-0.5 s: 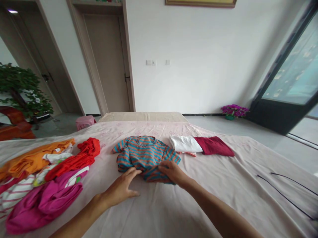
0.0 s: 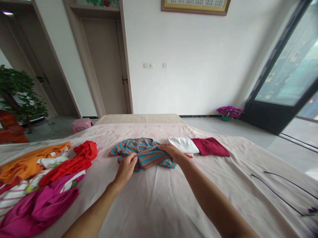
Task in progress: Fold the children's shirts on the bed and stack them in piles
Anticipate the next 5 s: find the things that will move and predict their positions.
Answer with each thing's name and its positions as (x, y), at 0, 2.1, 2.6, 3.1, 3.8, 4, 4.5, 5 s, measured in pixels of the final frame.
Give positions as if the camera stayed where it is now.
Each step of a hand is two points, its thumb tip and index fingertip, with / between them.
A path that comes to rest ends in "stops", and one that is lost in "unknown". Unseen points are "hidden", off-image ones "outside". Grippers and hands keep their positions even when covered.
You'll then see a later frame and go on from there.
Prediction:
teal and orange striped T-shirt: (144, 153) (141, 161) (133, 156) (133, 152) (145, 157) (144, 152) (142, 165) (141, 167)
left hand: (139, 156)/(140, 157) (130, 145)/(130, 147) (116, 143)/(121, 140) (118, 152)/(124, 142) (142, 147)/(141, 145) (137, 149)/(139, 146) (136, 158)/(139, 154) (132, 167)/(130, 172)
right hand: (156, 147)/(158, 150) (146, 144)/(145, 140) (159, 152)/(157, 146) (149, 130)/(150, 134) (137, 126)/(141, 130) (148, 120)/(151, 125) (138, 148)/(139, 143) (141, 147)/(143, 149)

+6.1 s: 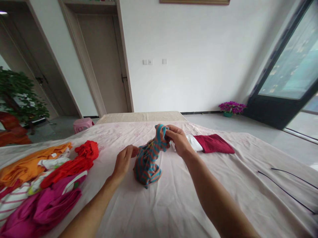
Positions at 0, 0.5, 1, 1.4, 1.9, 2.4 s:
teal and orange striped T-shirt: (149, 159) (153, 155) (146, 133) (147, 170) (147, 170) (148, 165)
right hand: (159, 134)/(159, 139) (178, 114)/(174, 118) (191, 121)/(189, 120) (178, 157)/(174, 154) (144, 158)/(145, 160) (159, 145)/(158, 146)

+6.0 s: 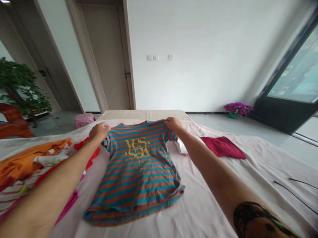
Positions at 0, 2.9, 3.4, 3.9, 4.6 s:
folded maroon shirt: (224, 147) hidden hidden (229, 144) (229, 144)
folded white shirt: (182, 147) (182, 147) (182, 147) (182, 147) (187, 142)

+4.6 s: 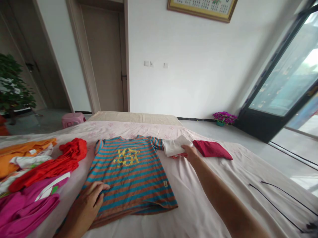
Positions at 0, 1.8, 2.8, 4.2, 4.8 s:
folded white shirt: (176, 146) (190, 146) stops
left hand: (102, 192)/(108, 188) (88, 139)/(89, 139) (93, 144)/(92, 144) unknown
right hand: (182, 144)/(184, 143) (164, 136)/(165, 136) (155, 145)/(154, 140) (154, 144)/(155, 139) (155, 136)/(155, 137)

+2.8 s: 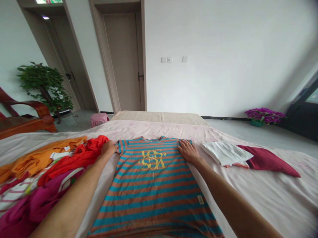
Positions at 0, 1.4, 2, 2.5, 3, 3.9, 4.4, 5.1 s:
teal and orange striped T-shirt: (153, 180) hidden (154, 179) (153, 178) (153, 180) (153, 180) (153, 182) (152, 190)
right hand: (179, 148)/(178, 143) (179, 147)/(179, 142) (180, 138)/(179, 140) (170, 138)/(169, 137) (172, 149)/(173, 142) (201, 204)/(195, 193) (220, 230)/(211, 223) outside/(218, 228)

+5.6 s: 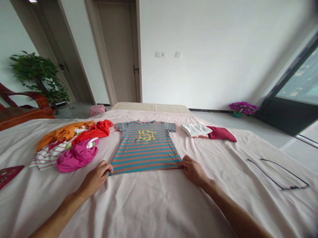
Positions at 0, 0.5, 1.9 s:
left hand: (106, 173)/(111, 173) (139, 144)/(140, 139) (144, 136)/(143, 131)
right hand: (188, 169)/(178, 166) (145, 151)/(146, 142) (149, 139)/(149, 133)

